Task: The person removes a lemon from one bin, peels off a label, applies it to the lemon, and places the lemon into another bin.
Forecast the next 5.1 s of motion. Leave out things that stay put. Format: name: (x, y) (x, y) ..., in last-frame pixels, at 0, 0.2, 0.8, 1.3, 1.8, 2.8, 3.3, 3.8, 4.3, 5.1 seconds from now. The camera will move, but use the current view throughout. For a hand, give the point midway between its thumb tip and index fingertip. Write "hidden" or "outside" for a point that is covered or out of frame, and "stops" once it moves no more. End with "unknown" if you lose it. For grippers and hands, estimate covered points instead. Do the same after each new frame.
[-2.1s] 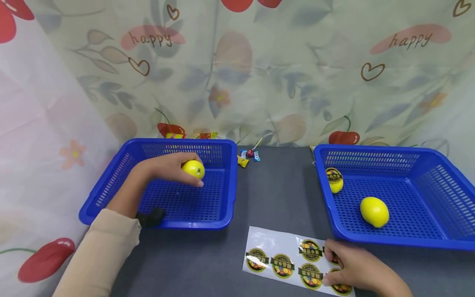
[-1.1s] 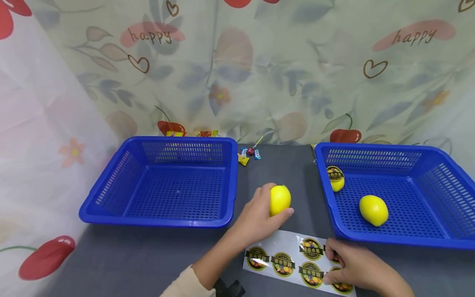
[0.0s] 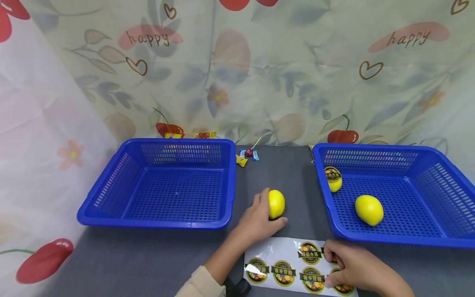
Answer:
yellow lemon: (275, 204) (274, 203) (274, 203) (274, 203) (274, 203) (274, 202) (282, 207) (286, 209) (283, 208) (273, 217)
round black and gold sticker: (310, 253) (310, 253) (313, 253) (311, 252) (285, 240) (260, 208) (264, 208) (269, 213) stops
left hand: (275, 200) (273, 199) (308, 249) (307, 248) (286, 233) (263, 198) (265, 198) (269, 204) (266, 201) (266, 199)
right hand: (323, 268) (323, 268) (323, 267) (323, 268) (323, 269) (271, 202) (279, 204) (282, 204) (275, 199) (267, 210)

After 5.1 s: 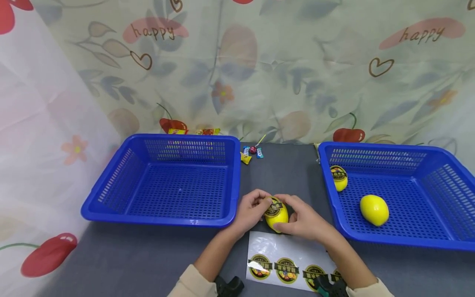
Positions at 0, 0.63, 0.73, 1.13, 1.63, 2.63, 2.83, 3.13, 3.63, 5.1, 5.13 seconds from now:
right hand: (272, 209) (269, 208) (269, 208) (272, 199) stops

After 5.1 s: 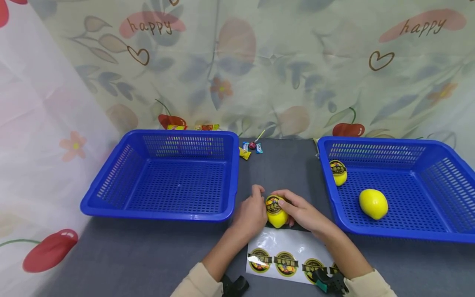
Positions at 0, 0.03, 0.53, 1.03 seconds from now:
right hand: (274, 196) (274, 196) (269, 210) unknown

